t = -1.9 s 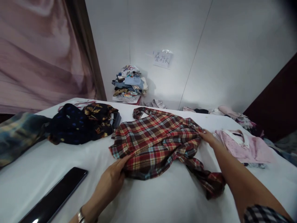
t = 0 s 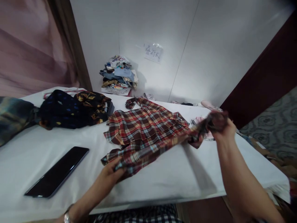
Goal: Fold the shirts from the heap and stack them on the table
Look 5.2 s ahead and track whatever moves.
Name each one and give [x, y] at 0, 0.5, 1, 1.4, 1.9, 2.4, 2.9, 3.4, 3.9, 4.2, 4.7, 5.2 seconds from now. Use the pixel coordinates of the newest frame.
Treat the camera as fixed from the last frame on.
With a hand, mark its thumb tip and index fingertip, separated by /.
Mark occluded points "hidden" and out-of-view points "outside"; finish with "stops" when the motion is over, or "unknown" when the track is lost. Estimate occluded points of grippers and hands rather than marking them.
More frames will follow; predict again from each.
red and brown plaid shirt: [153, 133] [145, 131] [145, 128] [152, 133] [156, 134] [155, 136] [154, 134] [153, 138] [150, 138] [147, 139] [149, 138] [146, 135]
left hand: [128, 169]/[130, 164] [118, 154]/[110, 148] [115, 154]/[107, 139] [116, 149]/[120, 148] [134, 166]/[126, 148] [115, 164]/[115, 162] [128, 171]/[133, 168] [95, 173]/[98, 173] [102, 165]/[107, 168] [116, 166]/[118, 150] [114, 174]/[111, 164] [113, 141]/[116, 139]

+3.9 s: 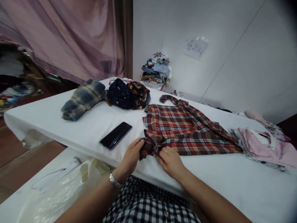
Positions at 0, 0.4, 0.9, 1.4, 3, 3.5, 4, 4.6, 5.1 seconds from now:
red and brown plaid shirt: [186, 131] [186, 130] [186, 130] [188, 126] [185, 130] [187, 129] [185, 128] [184, 131] [179, 131]
left hand: [145, 140]/[146, 144] [158, 144]/[158, 132] [151, 150]/[149, 141] [158, 123]/[159, 122] [148, 133]/[147, 137] [153, 138]/[159, 143] unknown
right hand: [157, 156]/[158, 158] [147, 159]/[147, 157] [148, 161]/[147, 142] [180, 150]/[177, 139] [189, 154]/[185, 150] [203, 140]/[203, 136] [204, 147]/[203, 143] [212, 152]/[209, 148] [203, 146]/[201, 144]

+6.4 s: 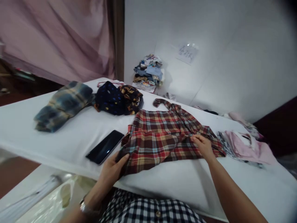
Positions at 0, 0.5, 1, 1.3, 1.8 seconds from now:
red and brown plaid shirt: [167, 136] [161, 134] [175, 136] [173, 138] [170, 137]
right hand: [193, 137]/[191, 137] [213, 144]/[215, 139] [224, 144]/[221, 146] [224, 145]/[223, 150] [223, 148]/[222, 151]

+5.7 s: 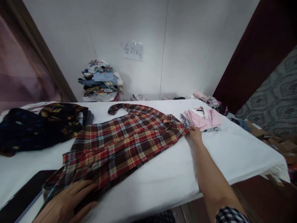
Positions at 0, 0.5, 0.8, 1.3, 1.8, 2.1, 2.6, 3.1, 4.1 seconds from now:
red and brown plaid shirt: [128, 142] [126, 141] [138, 142] [140, 145] [138, 144] [140, 145] [142, 145] [138, 145] [138, 150]
left hand: [87, 199]/[99, 184] [90, 187]/[102, 183] [111, 180]/[116, 185] [87, 139]/[84, 145] [81, 138]/[85, 137] [109, 141]/[106, 135] [109, 143]/[105, 136] [107, 134]/[105, 135] unknown
right hand: [189, 129]/[187, 126] [184, 125]/[182, 123] [193, 130]/[192, 128] [148, 142]/[145, 137] [133, 151]/[127, 145] [144, 111]/[143, 112] [131, 111]/[132, 109] [150, 90]/[151, 89] [187, 110]/[187, 109]

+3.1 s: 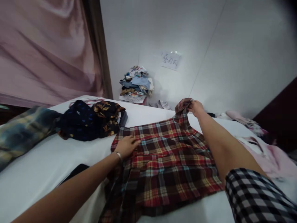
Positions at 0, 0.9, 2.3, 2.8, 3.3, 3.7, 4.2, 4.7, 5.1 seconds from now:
red and brown plaid shirt: [167, 162] [168, 170] [169, 176] [168, 171] [186, 188] [172, 179] [172, 176] [171, 181] [167, 172]
right hand: [190, 102]/[191, 101] [248, 143]/[248, 142] [213, 171]/[200, 170] [217, 155]/[202, 142] unknown

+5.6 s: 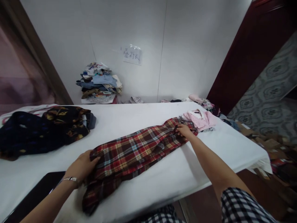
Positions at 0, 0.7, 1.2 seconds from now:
left hand: [99, 156]/[94, 154] [93, 155]/[94, 160] [94, 156]/[94, 160]
right hand: [175, 129]/[174, 127] [174, 128]/[175, 128] [163, 143]/[167, 147]

